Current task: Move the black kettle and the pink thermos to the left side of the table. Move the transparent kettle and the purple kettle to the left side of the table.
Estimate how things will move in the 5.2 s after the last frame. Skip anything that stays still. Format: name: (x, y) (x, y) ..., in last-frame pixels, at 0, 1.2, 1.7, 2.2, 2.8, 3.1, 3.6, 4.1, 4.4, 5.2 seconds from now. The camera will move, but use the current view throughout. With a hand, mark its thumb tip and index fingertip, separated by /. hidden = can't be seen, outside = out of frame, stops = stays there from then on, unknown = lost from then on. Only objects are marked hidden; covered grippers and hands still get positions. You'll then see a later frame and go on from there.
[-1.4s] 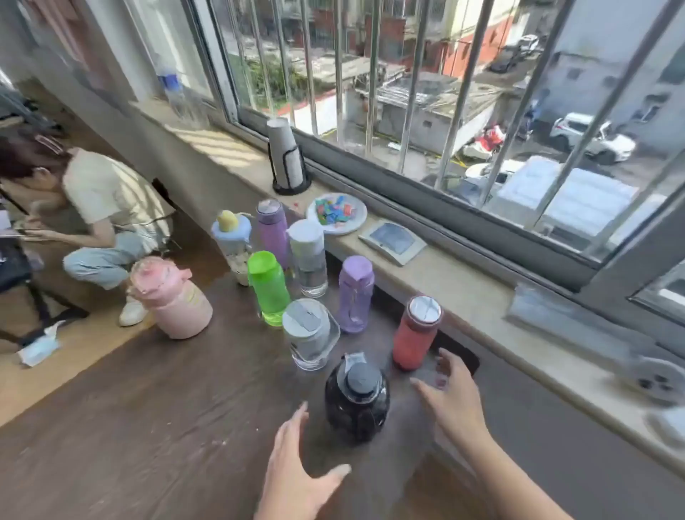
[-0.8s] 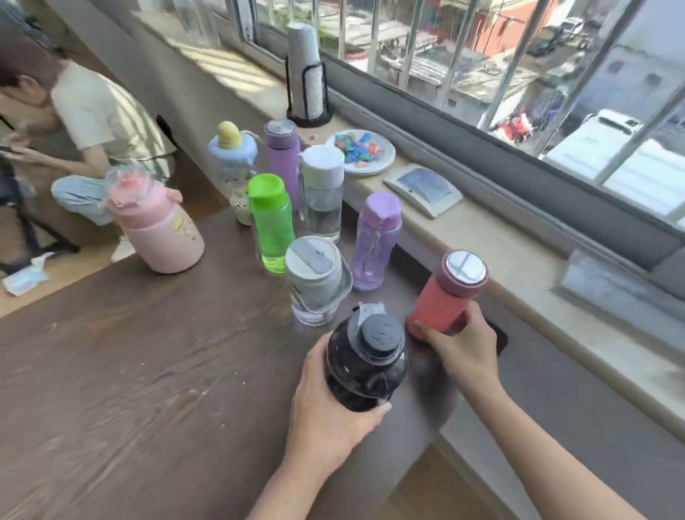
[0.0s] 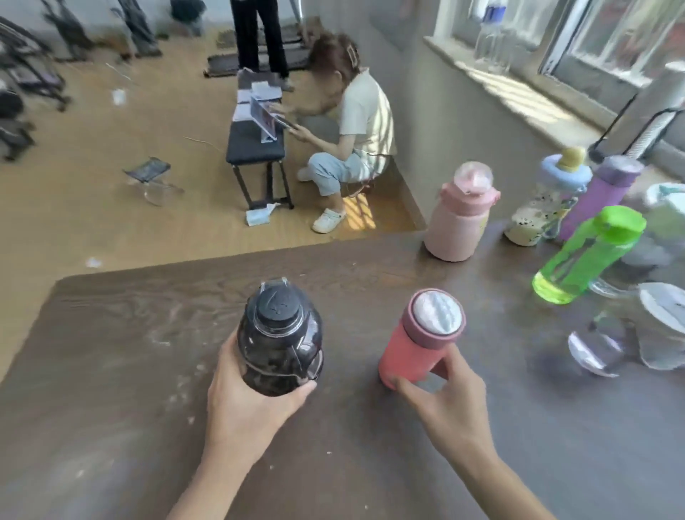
large black water bottle: (279, 341) (64, 279) stops
pink thermos: (421, 340) (147, 267) stops
clear bottle with gray lid and handle: (632, 332) (632, 332) (632, 332) (632, 332) (636, 331) (650, 338) (421, 332) (93, 376) (5, 381) (2, 386)
translucent purple bottle: outside outside outside outside outside outside (553, 333) (225, 325) (129, 344) (125, 357)
left hand: (317, 393)/(261, 331) (98, 306)/(37, 282) (214, 332)/(190, 310) (481, 362)/(467, 323) (639, 378)/(596, 332) (654, 380)/(612, 332) (449, 372)/(417, 340) (156, 399)/(96, 372) (66, 409)/(33, 396) (153, 438)/(110, 428)
right hand: (390, 386)/(408, 355) (142, 303)/(167, 281) (229, 312)/(258, 275) (496, 364)/(505, 340) (679, 365)/outside (670, 351)/outside (511, 379)/(534, 357) (217, 382)/(240, 350) (131, 401)/(155, 367) (210, 406)/(231, 358)

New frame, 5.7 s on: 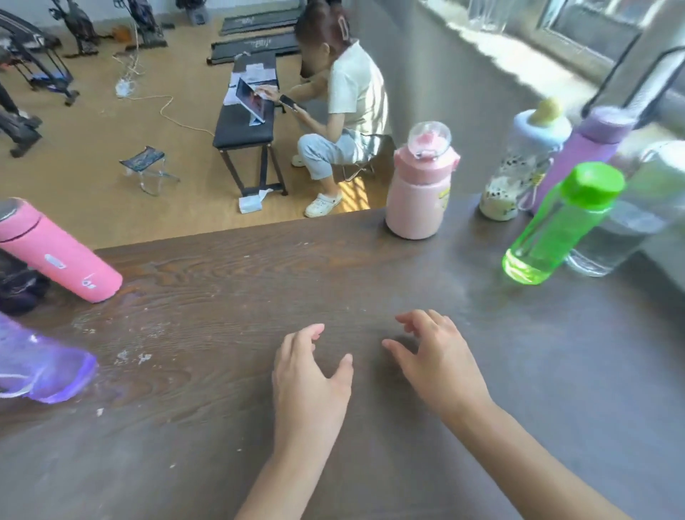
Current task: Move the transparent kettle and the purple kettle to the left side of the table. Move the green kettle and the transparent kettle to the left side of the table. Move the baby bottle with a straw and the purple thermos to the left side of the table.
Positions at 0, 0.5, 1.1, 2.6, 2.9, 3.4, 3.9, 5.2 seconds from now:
green bottle: (562, 223) (562, 222) (529, 227) outside outside outside stops
clear bottle with white lid: (632, 212) (632, 212) (612, 242) outside outside outside stops
baby bottle with blue and yellow lid: (523, 161) (523, 161) (523, 161) (523, 161) (523, 161) (523, 161) (523, 161) (345, 354)
purple thermos: (583, 152) (583, 152) (583, 152) (583, 152) (583, 152) (583, 152) (583, 152) (459, 338)
left hand: (346, 356)/(323, 327) (556, 282)/(516, 252) (534, 283)/(497, 268) outside outside (207, 454)/(187, 425) (475, 286)/(452, 255) (376, 407)/(339, 367)
right hand: (387, 340)/(401, 322) (583, 284)/(627, 280) (557, 289)/(587, 274) outside outside (248, 425)/(233, 390) (522, 286)/(519, 265) (418, 398)/(447, 378)

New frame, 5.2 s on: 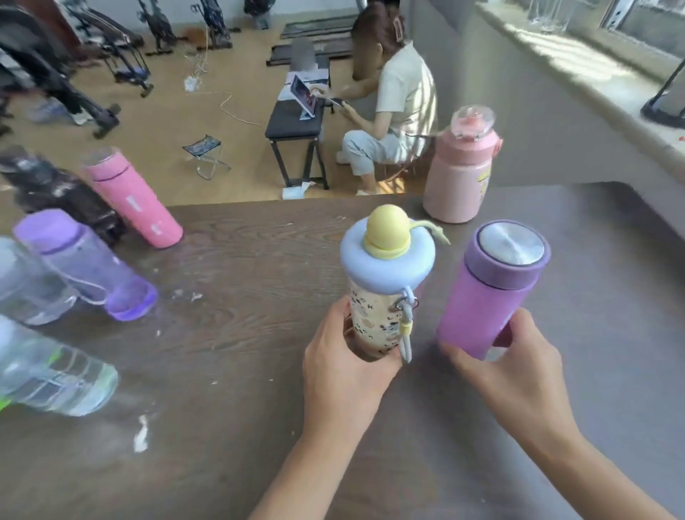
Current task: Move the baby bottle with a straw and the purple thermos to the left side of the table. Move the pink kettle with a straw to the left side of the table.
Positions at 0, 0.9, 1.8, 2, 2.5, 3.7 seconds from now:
baby bottle with blue and yellow lid: (384, 284) outside outside outside hidden hidden
purple thermos: (492, 289) outside outside outside hidden hidden
pink jug with straw lid: (461, 166) (461, 166) (461, 166) (461, 166) (461, 166) (319, 180)
left hand: (404, 349)/(374, 310) outside outside (187, 459)/(164, 418) (411, 268)/(390, 237) (325, 223)/(308, 192)
right hand: (445, 351)/(476, 334) outside (80, 516)/(97, 430) (196, 444)/(198, 388) (429, 274)/(439, 250) (330, 226)/(341, 199)

